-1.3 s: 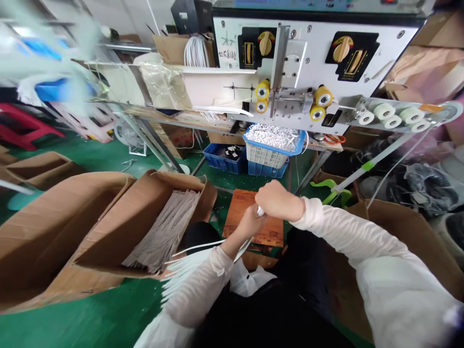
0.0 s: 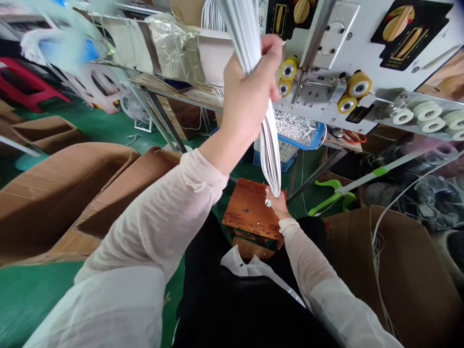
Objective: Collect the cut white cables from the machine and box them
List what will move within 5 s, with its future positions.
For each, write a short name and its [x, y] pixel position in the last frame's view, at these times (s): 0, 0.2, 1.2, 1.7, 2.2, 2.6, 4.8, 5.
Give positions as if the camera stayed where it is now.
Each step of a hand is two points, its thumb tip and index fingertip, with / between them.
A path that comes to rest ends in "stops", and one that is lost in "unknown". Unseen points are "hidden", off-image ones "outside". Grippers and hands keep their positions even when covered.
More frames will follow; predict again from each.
bundle of white cables: [266, 121] [241, 128] [203, 174] [190, 180] [226, 257] [238, 248] [218, 219] [238, 221]
left hand: [287, 38]/[282, 49] [248, 80]/[249, 85] [186, 133]/[178, 144] [144, 156]/[144, 166] unknown
right hand: [266, 189]/[266, 191] [269, 191]/[268, 194] [273, 197]/[272, 195] [269, 191]/[272, 198] [276, 221]/[276, 225] [267, 215]/[264, 219] [242, 214]/[244, 216] [263, 212]/[268, 217]

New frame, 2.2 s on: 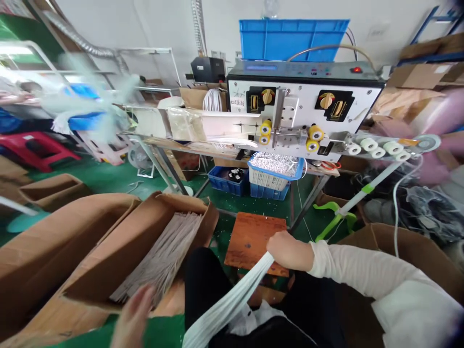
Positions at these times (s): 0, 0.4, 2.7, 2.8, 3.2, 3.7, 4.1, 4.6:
bundle of white cables: [232, 302] [243, 289] [221, 258] [240, 257] [259, 247] [253, 275] [256, 266] [258, 277]
right hand: [278, 252]/[278, 257] [268, 247]/[266, 251] [243, 249]/[246, 251] [263, 244]/[268, 248] [240, 281]/[246, 283] [245, 252]/[243, 260] [269, 263]/[270, 267] [257, 267]/[258, 267]

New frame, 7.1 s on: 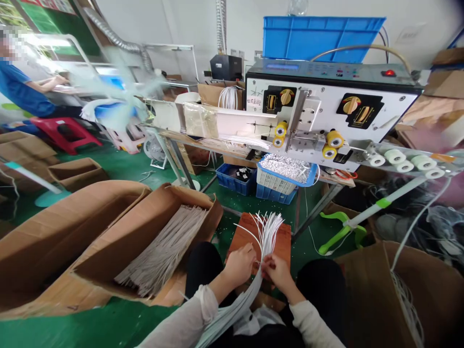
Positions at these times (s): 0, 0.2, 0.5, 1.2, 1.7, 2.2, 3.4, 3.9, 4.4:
bundle of white cables: [255, 282] [255, 282] [257, 285] [258, 287] [253, 285] [264, 275] [151, 222] [169, 239] [169, 239]
left hand: [253, 258]/[255, 261] [261, 261]/[262, 262] [260, 267]/[264, 267] [263, 262]/[266, 262] [252, 259]/[255, 263] [268, 286]/[266, 285] [84, 267]/[95, 255] [167, 252]/[168, 249] unknown
right hand: [259, 263]/[263, 264] [261, 265]/[262, 267] [266, 268]/[267, 269] [269, 263]/[265, 265] [272, 267]/[274, 273] [264, 256]/[258, 259] [156, 177]/[163, 179] [225, 234]/[228, 236] [263, 250]/[262, 249]

